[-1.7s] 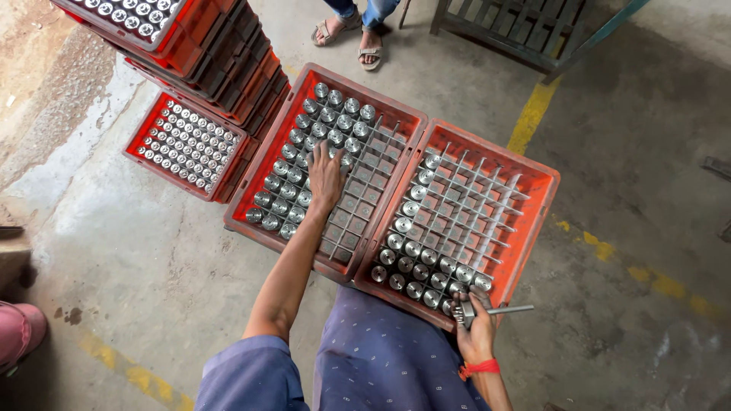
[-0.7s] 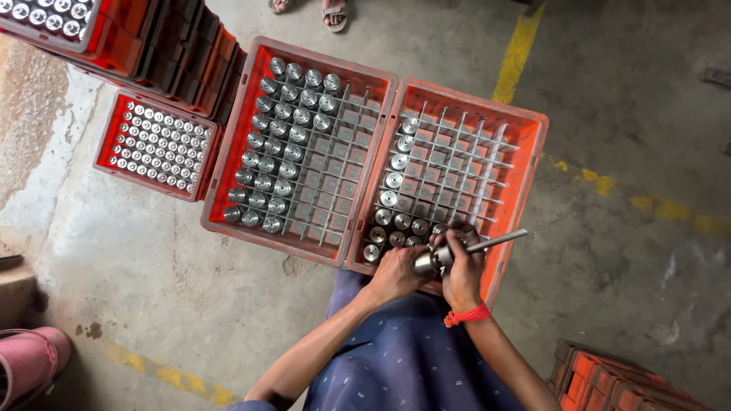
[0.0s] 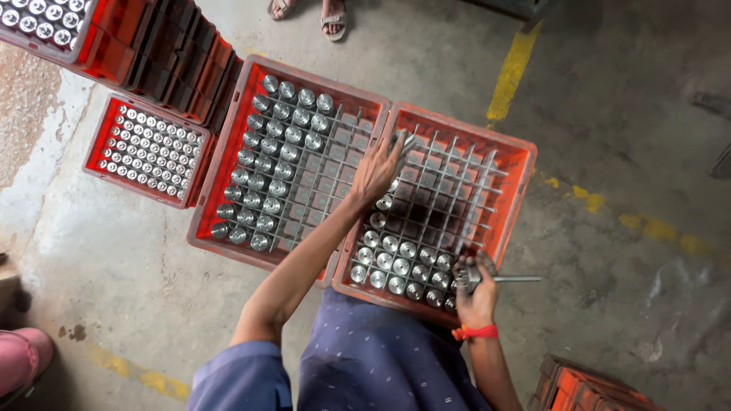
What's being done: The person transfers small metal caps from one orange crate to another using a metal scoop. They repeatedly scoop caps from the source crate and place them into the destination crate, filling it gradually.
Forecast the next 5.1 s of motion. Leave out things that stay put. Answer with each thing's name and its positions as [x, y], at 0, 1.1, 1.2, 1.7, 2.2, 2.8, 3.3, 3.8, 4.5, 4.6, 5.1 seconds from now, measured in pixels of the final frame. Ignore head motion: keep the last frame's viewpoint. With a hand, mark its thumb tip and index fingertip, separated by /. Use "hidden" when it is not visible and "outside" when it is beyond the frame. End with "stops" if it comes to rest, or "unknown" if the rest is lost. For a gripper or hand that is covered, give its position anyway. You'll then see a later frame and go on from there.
toothed metal tool with rod handle: [487, 277] [459, 285] [452, 277] [440, 275] [476, 265] [491, 291] [476, 293] [450, 270] [483, 282] [483, 286] [484, 290]
cylindrical steel cap: [405, 143] [407, 127] stops
cylindrical steel cap: [313, 142] [336, 189] [375, 218] [413, 290] [402, 262] [395, 224] stops
cylindrical steel cap: [265, 224] [265, 224] [265, 224] [265, 224] [265, 224] [265, 224] [243, 223] [400, 277] [410, 236] [413, 231] [413, 229]
left hand: [398, 163]/[403, 135] [364, 195]/[364, 197] [391, 223]/[389, 225] [417, 306]/[419, 280] [410, 278]/[405, 247] [310, 227]/[309, 212] [262, 230]/[248, 214] [404, 286]/[406, 262] [405, 264]/[413, 237] [400, 251]/[421, 231] [302, 237]/[297, 224]
right hand: [479, 260]/[480, 252] [448, 271]/[447, 263] [442, 262]/[442, 253] [428, 259]/[427, 253] [465, 248]/[464, 244] [480, 272]/[479, 265] [463, 276]/[461, 269] [438, 256]/[438, 247] [474, 264]/[475, 257] [476, 268]/[477, 260] [473, 272]/[473, 264]

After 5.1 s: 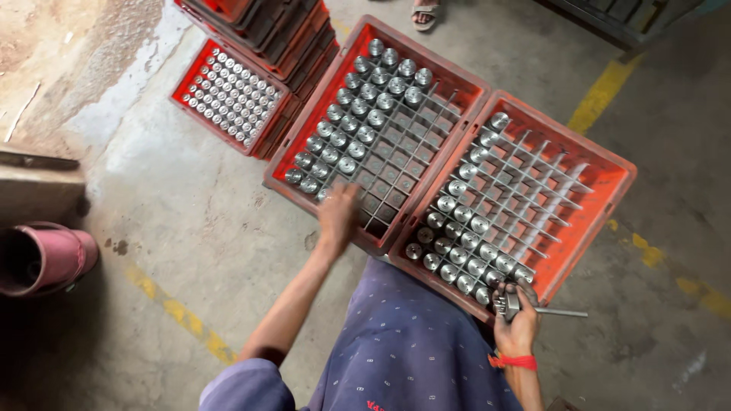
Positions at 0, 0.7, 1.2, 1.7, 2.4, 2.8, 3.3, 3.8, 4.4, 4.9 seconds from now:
toothed metal tool with rod handle: [525, 308] [500, 294] [498, 295] [544, 294] [529, 310] [521, 301] [506, 273] [501, 279] [541, 303] [525, 298]
cylindrical steel cap: [327, 194] [342, 185] [463, 294] [474, 271] [498, 234] stops
cylindrical steel cap: [346, 166] [346, 166] [346, 166] [346, 166] [346, 166] [342, 166] [450, 261] [469, 285] [517, 246] [517, 246]
left hand: [358, 208]/[357, 194] [365, 202]/[362, 192] [468, 313]/[465, 293] [471, 290]/[479, 260] [376, 192]/[374, 186] [351, 176]/[336, 154] [450, 272]/[456, 256] [466, 304]/[472, 276] [470, 247]/[488, 236] [368, 156]/[353, 134]
right hand: [518, 287]/[520, 280] [492, 277]/[491, 268] [492, 271]/[494, 265] [536, 274]/[538, 266] [523, 288]/[524, 280] [513, 281]/[513, 274] [495, 255]/[496, 246] [495, 263]/[494, 256] [539, 285]/[543, 277] [519, 280]/[520, 274]

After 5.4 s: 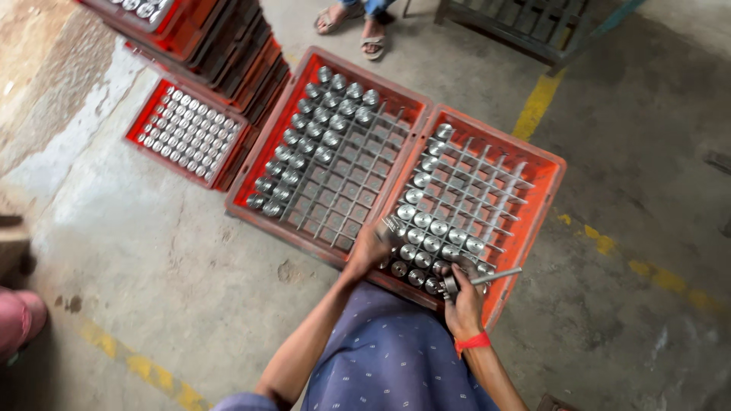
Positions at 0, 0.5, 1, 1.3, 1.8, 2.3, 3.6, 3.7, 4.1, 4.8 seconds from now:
toothed metal tool with rod handle: [465, 283] [458, 283] [524, 297] [511, 305] [495, 300] [468, 281] [489, 297] [492, 300] [484, 302] [461, 279]
cylindrical steel cap: [388, 228] [433, 291] [485, 258] [493, 256] stops
cylindrical steel cap: [323, 154] [323, 154] [323, 154] [323, 154] [324, 155] [394, 228] [430, 205] stops
cylindrical steel cap: [331, 138] [331, 138] [331, 138] [331, 138] [331, 138] [331, 138] [331, 138] [331, 138] [327, 142] [436, 282]
left hand: [398, 238]/[398, 232] [437, 311]/[436, 292] [466, 268]/[488, 252] [451, 254]/[460, 244] [334, 164]/[322, 143] [403, 240]/[401, 238] [380, 192]/[390, 181] [350, 166]/[353, 152] [338, 151]/[322, 130] [437, 298]/[437, 278]
right hand: [456, 267]/[455, 259] [448, 266]/[447, 259] [520, 277]/[523, 270] [507, 287]/[511, 280] [489, 286]/[490, 279] [460, 266]/[461, 258] [481, 279]/[482, 272] [483, 281]/[484, 274] [477, 285]/[477, 277] [455, 260]/[455, 255]

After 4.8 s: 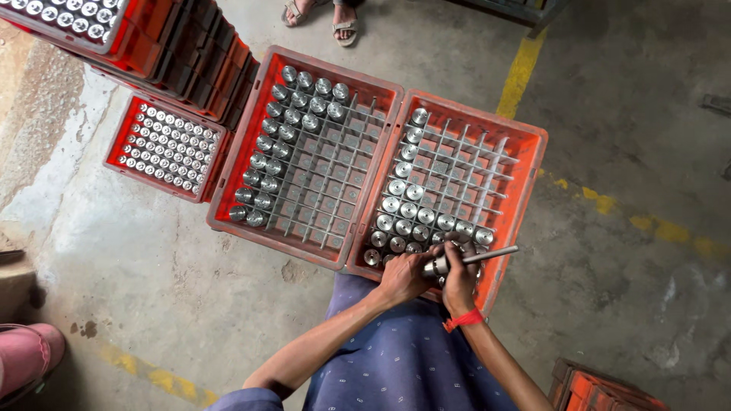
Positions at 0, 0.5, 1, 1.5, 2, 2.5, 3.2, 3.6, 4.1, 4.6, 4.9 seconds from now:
toothed metal tool with rod handle: [457, 261] [498, 257] [486, 276] [480, 284] [463, 249] [463, 258] [493, 266] [489, 272] [467, 264] [455, 267] [498, 259]
cylindrical steel cap: [431, 268] [428, 203] [430, 201] stops
cylindrical steel cap: [310, 122] [310, 122] [310, 122] [306, 136] [424, 260] [434, 269] [421, 176] stops
cylindrical steel cap: [336, 111] [336, 111] [336, 111] [336, 111] [336, 111] [336, 111] [336, 111] [335, 110] [368, 189] [431, 274] [419, 231]
left hand: [435, 282]/[433, 262] [421, 227]/[434, 205] [336, 150]/[335, 134] [320, 149]/[304, 132] [429, 271]/[427, 250] [436, 289]/[436, 266] [399, 175]/[406, 163] [344, 120]/[331, 99] [387, 202]/[389, 189] [435, 293]/[429, 274] [425, 244]/[415, 222]
right hand: [448, 243]/[448, 238] [490, 241]/[491, 233] [477, 260]/[476, 252] [470, 267]/[469, 259] [453, 234]/[453, 228] [449, 242]/[448, 237] [487, 250]/[488, 242] [482, 258]/[482, 251] [459, 249]/[458, 243] [446, 250]/[444, 243] [490, 243]/[490, 237]

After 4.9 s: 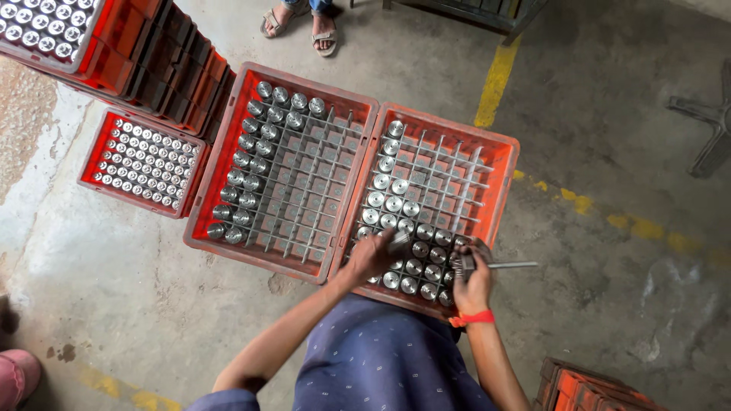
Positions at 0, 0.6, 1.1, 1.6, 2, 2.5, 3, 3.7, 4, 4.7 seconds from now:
toothed metal tool with rod handle: [480, 265] [471, 278] [464, 287] [444, 260] [445, 266] [474, 272] [470, 284] [448, 275] [445, 267] [479, 270]
cylindrical steel cap: [400, 241] [404, 169] stops
cylindrical steel cap: [294, 120] [294, 120] [290, 127] [403, 268] [415, 280] [408, 154] stops
cylindrical steel cap: [316, 105] [316, 105] [316, 105] [316, 105] [316, 105] [316, 105] [316, 105] [364, 206] [412, 280] [408, 165]
left hand: [408, 252]/[397, 231] [338, 148]/[341, 139] [305, 138]/[287, 122] [409, 279]/[407, 263] [419, 299]/[416, 272] [401, 165]/[414, 147] [323, 124]/[312, 106] [379, 217]/[379, 208] [416, 295]/[417, 273] [408, 179]/[404, 155]
right hand: [471, 249]/[471, 243] [462, 262]/[462, 255] [454, 270]/[454, 263] [432, 246]/[432, 240] [432, 256]/[432, 248] [467, 256]/[468, 249] [462, 269]/[461, 262] [439, 262]/[439, 253] [434, 251]/[434, 246] [472, 254]/[471, 248]

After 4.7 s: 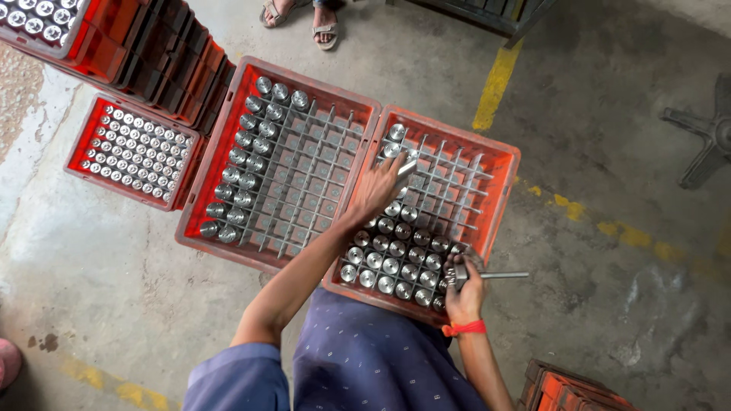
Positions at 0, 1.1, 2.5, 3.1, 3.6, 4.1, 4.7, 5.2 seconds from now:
toothed metal tool with rod handle: [473, 275] [454, 295] [473, 277] [464, 287] [441, 297] [450, 290] [510, 293] [479, 302]
cylindrical steel cap: [407, 167] [414, 138] stops
cylindrical steel cap: [299, 99] [298, 109] [426, 217] [422, 228] stops
cylindrical steel cap: [235, 216] [235, 216] [235, 216] [242, 212] [232, 227] [417, 303] [425, 240] [445, 222]
left hand: [406, 181]/[403, 156] [312, 122]/[293, 101] [414, 235]/[435, 216] [254, 220]/[244, 206] [263, 243]/[266, 225] [426, 316]/[422, 290] [433, 259]/[425, 232] [397, 233]/[403, 221]
right hand: [466, 259]/[466, 252] [447, 279]/[446, 271] [469, 261]/[470, 253] [456, 272]/[457, 265] [432, 281]/[432, 273] [440, 272]/[439, 265] [502, 276]/[504, 267] [473, 284]/[477, 276]

